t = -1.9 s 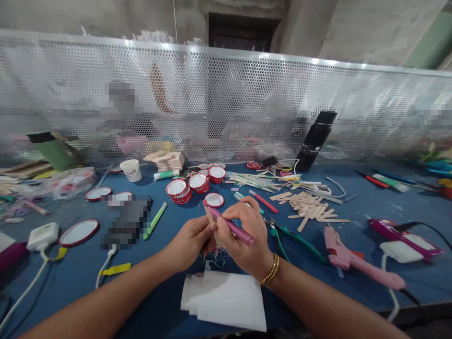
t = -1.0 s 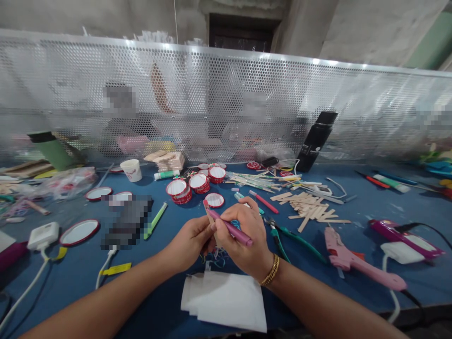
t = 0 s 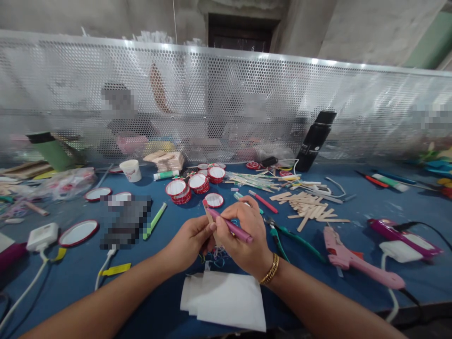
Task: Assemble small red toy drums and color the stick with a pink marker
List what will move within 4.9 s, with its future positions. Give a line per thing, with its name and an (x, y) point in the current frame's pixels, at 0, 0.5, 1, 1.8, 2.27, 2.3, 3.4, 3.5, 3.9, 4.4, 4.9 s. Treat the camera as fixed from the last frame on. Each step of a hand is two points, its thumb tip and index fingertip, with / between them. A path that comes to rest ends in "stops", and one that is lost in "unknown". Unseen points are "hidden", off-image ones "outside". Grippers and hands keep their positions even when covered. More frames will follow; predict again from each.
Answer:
right hand: (222, 218)/(223, 225) (222, 220)/(220, 213) (222, 215)/(224, 224) (223, 211)/(226, 222) (219, 217)/(221, 223) (219, 217)/(221, 223) (220, 217)/(221, 225) (223, 213)/(225, 223) (221, 219)/(221, 226) (225, 212)/(226, 222) (218, 219)/(218, 225)

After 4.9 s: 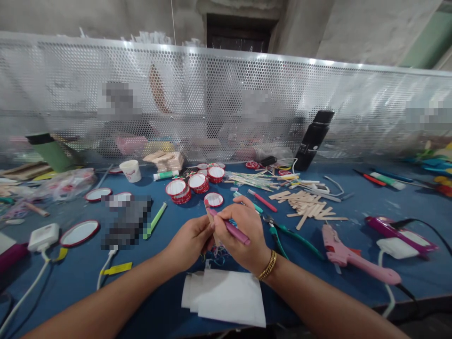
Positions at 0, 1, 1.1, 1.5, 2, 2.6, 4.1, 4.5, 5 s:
right hand: (218, 218)/(218, 224) (219, 215)/(220, 222) (221, 213)/(223, 221) (218, 217)/(220, 222) (218, 216)/(220, 221) (220, 215)/(221, 223) (220, 214)/(221, 223) (220, 214)/(222, 223) (218, 212)/(218, 213)

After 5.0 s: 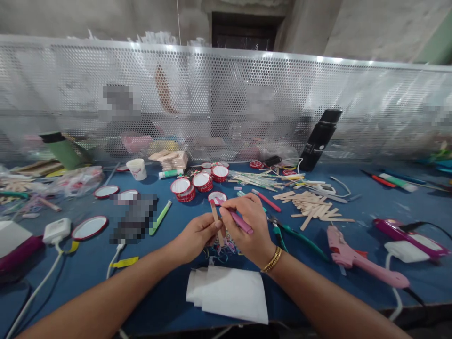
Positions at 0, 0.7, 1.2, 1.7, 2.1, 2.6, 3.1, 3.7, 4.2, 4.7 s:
left hand: (227, 220)/(221, 233) (226, 215)/(221, 223) (222, 211)/(219, 228) (221, 210)/(218, 228) (221, 212)/(219, 230) stops
right hand: (223, 209)/(222, 210) (229, 207)/(227, 204) (228, 209)/(229, 214) stops

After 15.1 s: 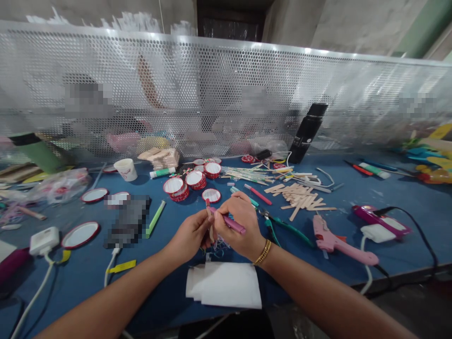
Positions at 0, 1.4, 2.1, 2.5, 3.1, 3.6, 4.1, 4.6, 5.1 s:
pink marker: (227, 220) (227, 219) (226, 219) (226, 219) (226, 219) (227, 218) (227, 218) (230, 209) (228, 206)
right hand: (219, 212)/(222, 221) (220, 210)/(222, 219) (219, 210)/(223, 219) (218, 210)/(221, 219) (219, 210)/(222, 219) (219, 210)/(222, 218) (218, 210)/(221, 218) (218, 204)/(214, 202) (214, 212)/(217, 201)

